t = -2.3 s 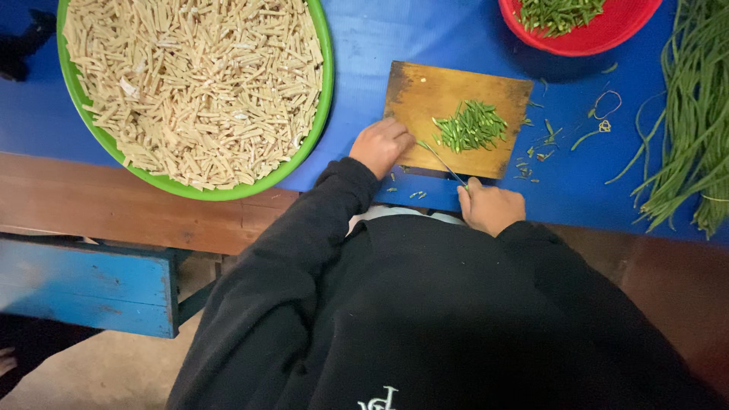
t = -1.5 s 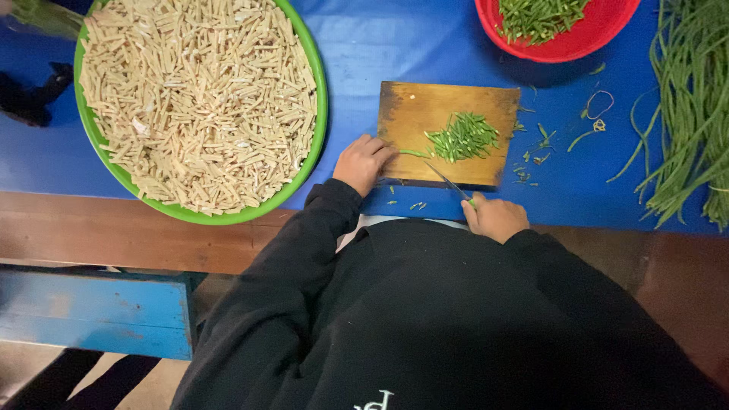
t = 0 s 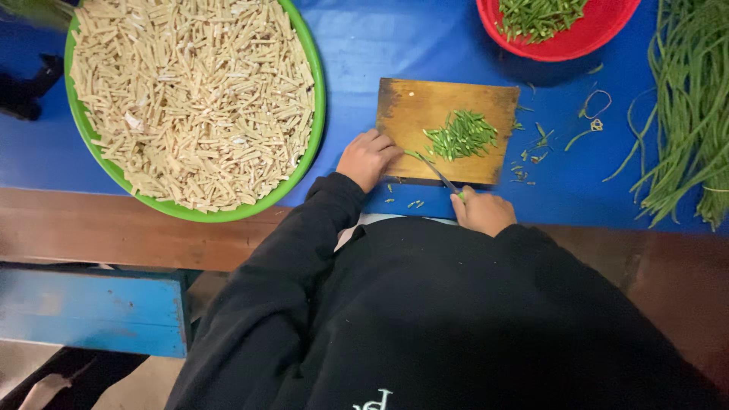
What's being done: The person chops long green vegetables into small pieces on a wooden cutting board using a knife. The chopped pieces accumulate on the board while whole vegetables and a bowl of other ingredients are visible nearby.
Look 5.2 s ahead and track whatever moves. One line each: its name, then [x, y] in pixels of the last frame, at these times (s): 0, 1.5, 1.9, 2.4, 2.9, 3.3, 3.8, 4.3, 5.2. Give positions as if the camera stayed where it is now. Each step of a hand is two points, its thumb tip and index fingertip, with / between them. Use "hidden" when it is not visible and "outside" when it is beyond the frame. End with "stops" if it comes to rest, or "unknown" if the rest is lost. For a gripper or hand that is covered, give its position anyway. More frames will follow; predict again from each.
long green beans being sliced: [408, 153] [406, 159] [411, 157] [410, 156] [407, 154] [415, 161] [416, 154] [411, 156] [401, 169]

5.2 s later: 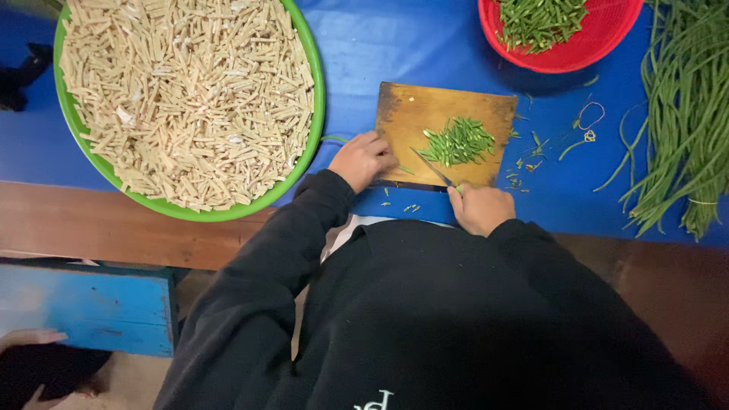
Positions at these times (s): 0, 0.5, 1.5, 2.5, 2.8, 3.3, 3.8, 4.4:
green-handled knife: [443, 178] [453, 185] [450, 185] [453, 187] [450, 187] [458, 186] [454, 189] [443, 180]
long green beans being sliced: [402, 169] [420, 162] [407, 160] [422, 161] [423, 162] [415, 165] [422, 164] [420, 162]
left hand: [384, 165]/[392, 161] [405, 162]/[410, 158] [390, 162]/[394, 159] [408, 167]/[415, 161] [407, 167]/[414, 161] [397, 165]/[404, 160] [408, 166]/[413, 161] [408, 166]/[413, 160]
right hand: [451, 191]/[465, 200] [464, 200]/[478, 206] [459, 200]/[470, 206] [462, 202]/[477, 205] [457, 199]/[471, 200] [465, 201]/[477, 210] [463, 205]/[476, 209] [454, 196]/[469, 199]

